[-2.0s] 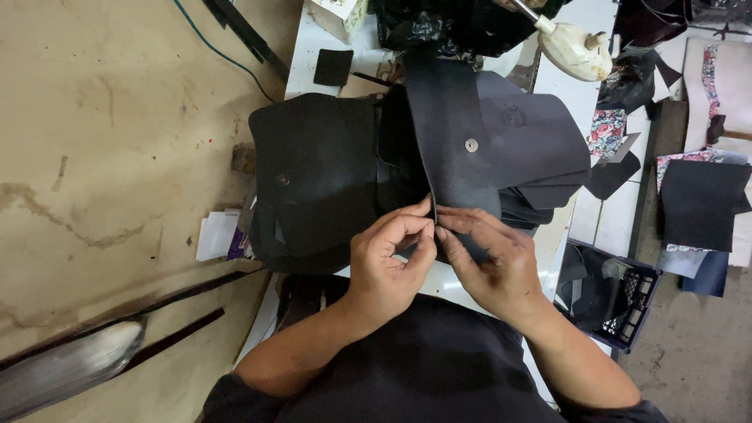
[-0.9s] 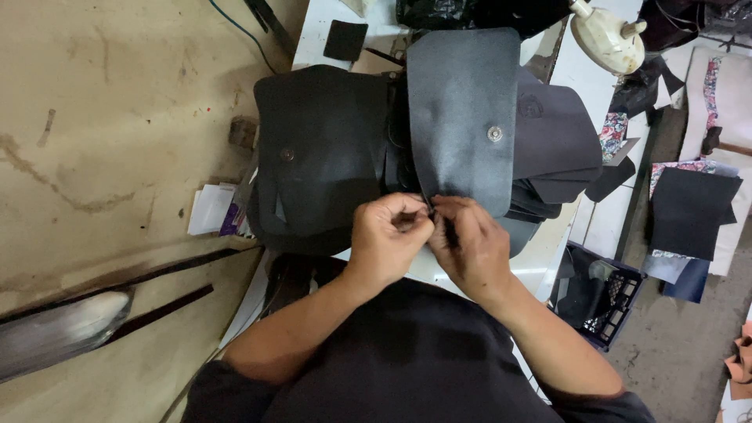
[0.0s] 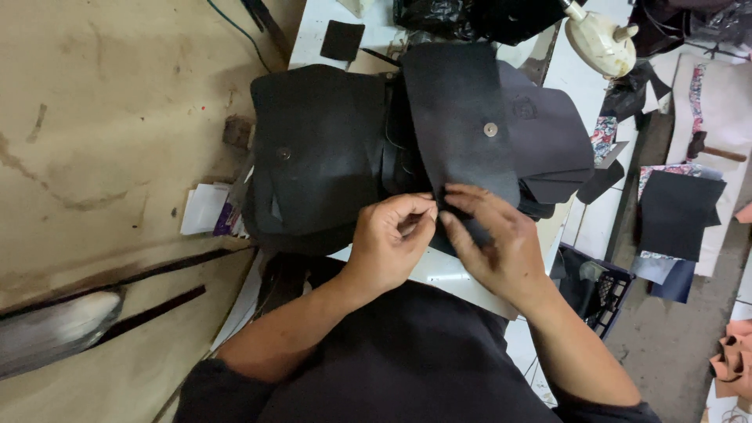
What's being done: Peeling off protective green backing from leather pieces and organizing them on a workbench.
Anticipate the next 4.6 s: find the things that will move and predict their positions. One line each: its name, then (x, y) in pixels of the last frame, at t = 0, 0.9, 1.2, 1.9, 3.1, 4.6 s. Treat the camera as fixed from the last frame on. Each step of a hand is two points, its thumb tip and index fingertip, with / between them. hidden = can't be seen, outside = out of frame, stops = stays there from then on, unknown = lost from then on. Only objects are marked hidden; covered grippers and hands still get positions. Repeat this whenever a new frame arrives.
black leather bag panel with metal snap: (461, 132) (475, 130) (479, 128) (485, 134) (475, 138) (454, 156)
left hand: (431, 217)/(441, 211) (448, 204)/(448, 204) (458, 206)/(454, 221) (488, 217)/(482, 229) (498, 216)/(487, 238) (511, 225)/(481, 240)
right hand: (444, 215)/(444, 205) (457, 206)/(457, 207) (462, 216)/(459, 210) (495, 224)/(492, 221) (512, 227)/(506, 220) (505, 231)/(492, 218)

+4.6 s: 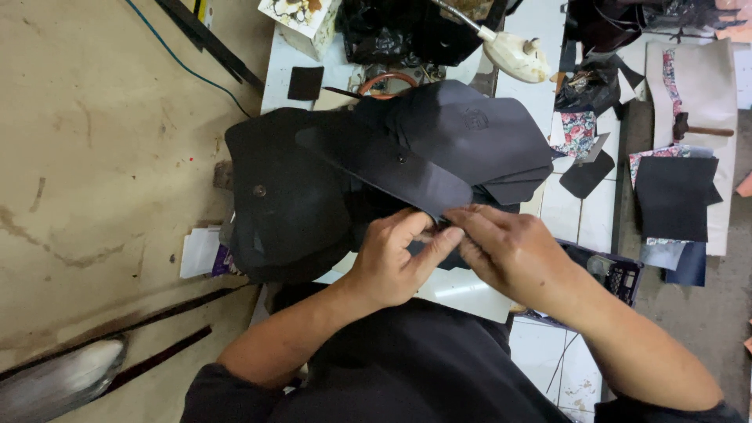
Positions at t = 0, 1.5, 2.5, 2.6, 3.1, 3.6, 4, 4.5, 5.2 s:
black leather bag panel with metal snap: (397, 173) (465, 185) (389, 178) (384, 177) (383, 224) (401, 194) (402, 198) (414, 155) (405, 132)
left hand: (454, 228)/(434, 245) (454, 259)/(427, 275) (447, 213)/(442, 240) (433, 214)/(430, 238) (458, 240)/(443, 262) (438, 225)/(415, 252) (453, 232)/(419, 244) (416, 228)/(389, 265) (392, 197)/(403, 187)
right hand: (455, 234)/(443, 224) (510, 249)/(491, 192) (465, 202)/(432, 197) (436, 235)/(429, 207) (454, 191)/(438, 202) (461, 170)/(447, 177) (444, 210)/(432, 198) (506, 169)/(484, 153) (426, 208)/(408, 169)

